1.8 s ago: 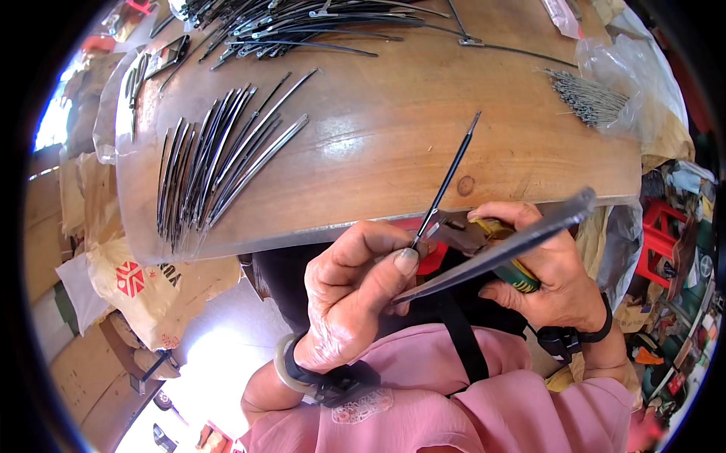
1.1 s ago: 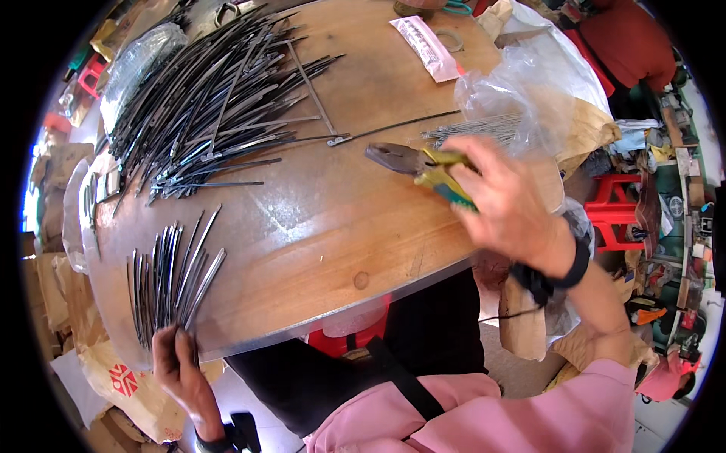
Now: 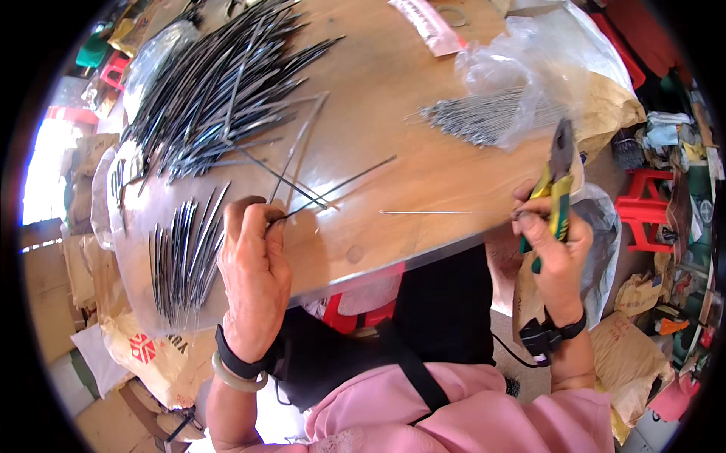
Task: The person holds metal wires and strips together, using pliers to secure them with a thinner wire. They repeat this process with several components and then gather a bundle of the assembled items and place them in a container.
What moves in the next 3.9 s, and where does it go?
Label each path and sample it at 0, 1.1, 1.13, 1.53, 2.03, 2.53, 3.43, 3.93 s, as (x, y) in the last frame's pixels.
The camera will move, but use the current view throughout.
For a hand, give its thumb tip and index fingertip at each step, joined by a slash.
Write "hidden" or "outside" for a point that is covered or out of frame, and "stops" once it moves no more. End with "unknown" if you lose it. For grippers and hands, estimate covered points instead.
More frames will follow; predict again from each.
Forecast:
yellow-green pliers: (556, 181) (514, 216) (522, 209) (377, 289) (355, 304) (398, 285) (367, 317) (322, 306)
hinged metal rib: (284, 204) (304, 294) (305, 293) (340, 293) (335, 316) (302, 310) (305, 323) (274, 294)
thin silver wire: (448, 212) (388, 293) (392, 294) (356, 324) (354, 340) hidden hidden hidden
left hand: (270, 223)/(274, 217) (335, 323)/(333, 314) (334, 323)/(332, 314) (355, 340)/(353, 339) (338, 357)/(353, 322) (319, 317)/(331, 319) (302, 329)/(306, 325) (278, 307)/(280, 310)
right hand: (529, 218)/(526, 213) (456, 283)/(465, 259) (464, 279)/(473, 255) (414, 307)/(404, 285) (404, 315)/(390, 305) (394, 308)/(404, 292) (384, 351)/(379, 322) (355, 337)/(357, 310)

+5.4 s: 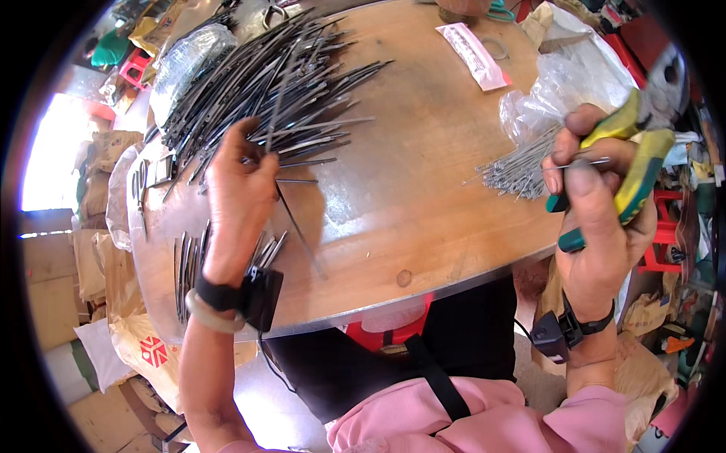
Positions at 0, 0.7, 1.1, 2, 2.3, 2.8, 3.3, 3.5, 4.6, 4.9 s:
yellow-green pliers: (635, 136) (546, 247) (541, 252) (405, 316) (397, 337) (444, 327) (390, 346) (381, 320) (446, 161) (554, 75)
hinged metal rib: (270, 159) (306, 287) (339, 315) (371, 332) (387, 313) (381, 325) (347, 327) (311, 324) hidden hidden
thin silver wire: (573, 165) (475, 291) (437, 327) (389, 358) (364, 393) hidden hidden hidden hidden hidden
left hand: (273, 156)/(263, 124) (263, 338)/(267, 325) (359, 379)/(372, 335) (374, 367)/(382, 353) (399, 361)/(405, 353) (369, 347)/(376, 346) (345, 344)/(344, 344) (302, 334)/(301, 336) (242, 147)/(234, 146) (213, 154)/(212, 156)
right hand: (566, 185)/(575, 161) (561, 269)/(549, 257) (519, 299)/(517, 279) (449, 335)/(439, 319) (449, 344)/(433, 335) (446, 370)/(440, 339) (422, 367)/(422, 349) (422, 332)/(423, 310) (495, 172)/(491, 161) (531, 105)/(536, 85)

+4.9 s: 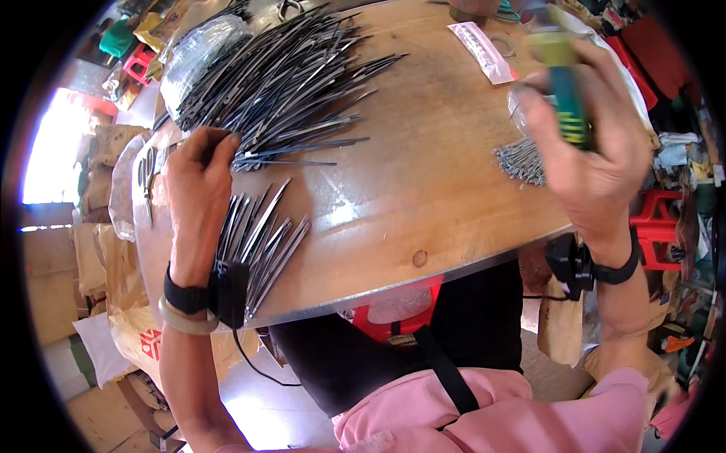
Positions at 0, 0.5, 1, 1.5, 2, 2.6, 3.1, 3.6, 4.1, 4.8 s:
yellow-green pliers: (558, 68) (577, 202) (547, 220) (453, 275) (430, 290) (441, 311) (455, 321) (388, 316) (492, 168) (496, 161)
hinged metal rib: (244, 122) (308, 279) (379, 305) (384, 307) (385, 305) (408, 293) (416, 323) (338, 294) (296, 274) (295, 275)
thin silver wire: hidden (511, 240) (463, 287) (424, 321) (417, 329) hidden hidden hidden hidden hidden
left hand: (232, 138)/(230, 140) (318, 343)/(328, 325) (394, 325)/(390, 308) (407, 346)/(401, 352) (399, 353)/(410, 335) (418, 329)/(428, 327) (398, 337)/(404, 325) (343, 318)/(346, 317) (250, 297)/(237, 280) (252, 149)/(248, 143)
right hand: (539, 94)/(543, 76) (565, 228)/(561, 213) (534, 256)/(528, 240) (460, 307)/(463, 287) (465, 313)/(458, 294) (470, 316)/(465, 301) (465, 356)/(454, 328) (429, 344)/(429, 319) (530, 179)/(521, 165) (531, 177)/(528, 161)

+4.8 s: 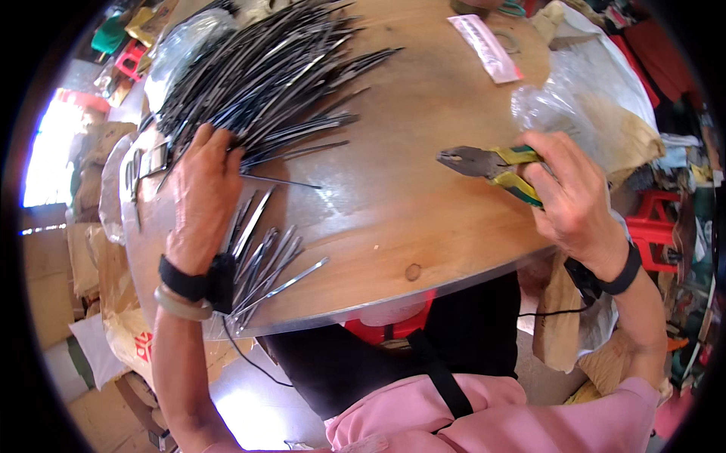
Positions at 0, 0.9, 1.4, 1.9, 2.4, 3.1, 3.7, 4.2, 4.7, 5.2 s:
yellow-green pliers: (499, 166) (487, 158) (538, 134) (583, 249) (567, 251) (546, 244) (532, 263) (533, 264) (525, 247) (431, 311)
hinged metal rib: (244, 134) (377, 252) (339, 275) (313, 331) (368, 326) (366, 331) (364, 335) (364, 336) (364, 336) (380, 330)
thin silver wire: hidden hidden hidden (529, 285) (452, 318) (428, 340) (425, 331) (438, 329) (432, 323) (412, 349)
left hand: (234, 150)/(230, 144) (320, 318)/(322, 297) (341, 344)/(343, 299) (346, 407)/(355, 367) (390, 349)/(388, 332) (381, 354)/(381, 353) (380, 359)/(375, 359) (379, 360)/(379, 353) (380, 361)/(380, 354) (394, 372)/(390, 375)
right hand: (536, 185)/(534, 169) (532, 173)/(527, 162) (594, 175)/(592, 161) (585, 271)/(578, 260) (530, 297)/(532, 280) (501, 308)/(506, 290) (492, 305)/(498, 293) (499, 299)/(505, 290) (496, 289)/(500, 275) (460, 330)/(452, 315)

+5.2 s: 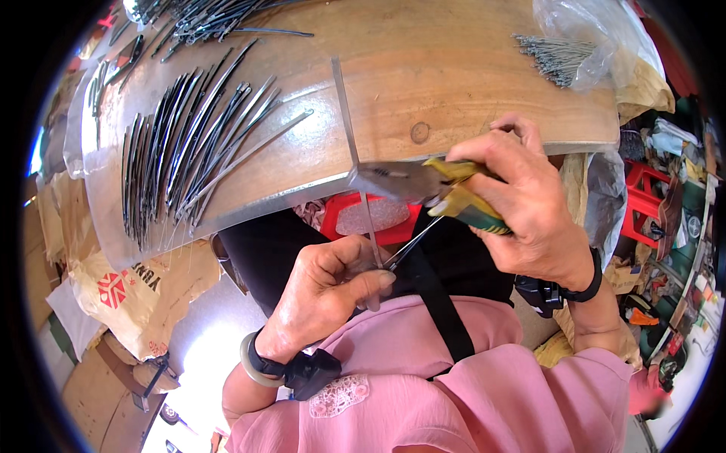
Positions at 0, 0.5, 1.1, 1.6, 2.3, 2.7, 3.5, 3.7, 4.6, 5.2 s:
yellow-green pliers: (440, 188) (428, 212) (490, 212) (459, 232) (459, 236) (440, 236) (401, 189) (538, 61) (528, 57) hidden
hinged metal rib: (369, 221) (377, 221) (382, 215) (395, 238) (396, 239) (397, 225) (292, 196) (181, 189) hidden hidden
hinged metal rib: hidden hidden hidden hidden hidden hidden hidden hidden (194, 30) outside
thin silver wire: (414, 240) (373, 286) hidden hidden hidden hidden hidden hidden hidden hidden
left hand: (386, 277)/(381, 281) (387, 264)/(404, 231) (394, 252)/(402, 252) (385, 245)/(385, 244) (386, 240)/(374, 246) (379, 236)/(378, 241) (274, 212)/(270, 228) (180, 206)/(181, 215) (184, 54)/(185, 43) (161, 21)/(158, 19)
right hand: (474, 218)/(469, 191) (480, 228)/(468, 207) (490, 222)/(493, 202) (468, 281)/(460, 245) (455, 280)/(459, 244) (452, 282)/(444, 243) (451, 225)/(446, 181) (553, 98)/(554, 71) (551, 84)/(556, 61) (645, 71)/(650, 56)

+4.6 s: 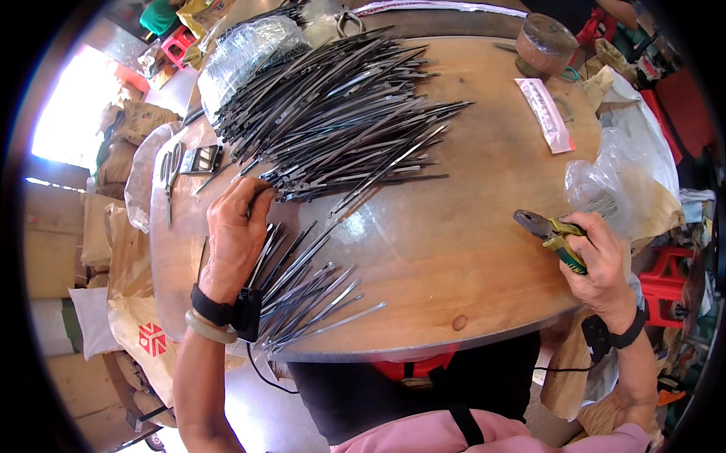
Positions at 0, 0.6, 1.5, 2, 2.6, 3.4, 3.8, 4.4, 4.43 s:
yellow-green pliers: (552, 236) (679, 232) (561, 308) (576, 305) (462, 341) (422, 370) (489, 367) (414, 371) (413, 364)
hinged metal rib: (278, 176) (266, 125) (379, 365) (401, 373) (390, 373) (408, 364) (422, 371) (372, 353) (367, 348)
thin silver wire: hidden hidden (533, 382) (467, 363) (438, 382) (397, 422) hidden hidden hidden
left hand: (270, 199)/(270, 186) (251, 171)/(247, 165) (386, 417)/(405, 381) (417, 389)/(419, 378) (418, 407)/(418, 403) (432, 389)/(435, 387) (409, 381)/(418, 377) (372, 371)/(371, 371) (365, 367)/(364, 368)
right hand: (569, 256)/(574, 242) (638, 266)/(646, 251) (573, 340)/(563, 325) (543, 346)/(547, 331) (486, 360)/(486, 348) (468, 375)/(462, 369) (478, 399)/(477, 370) (443, 399)/(449, 376) (442, 395)/(448, 370)

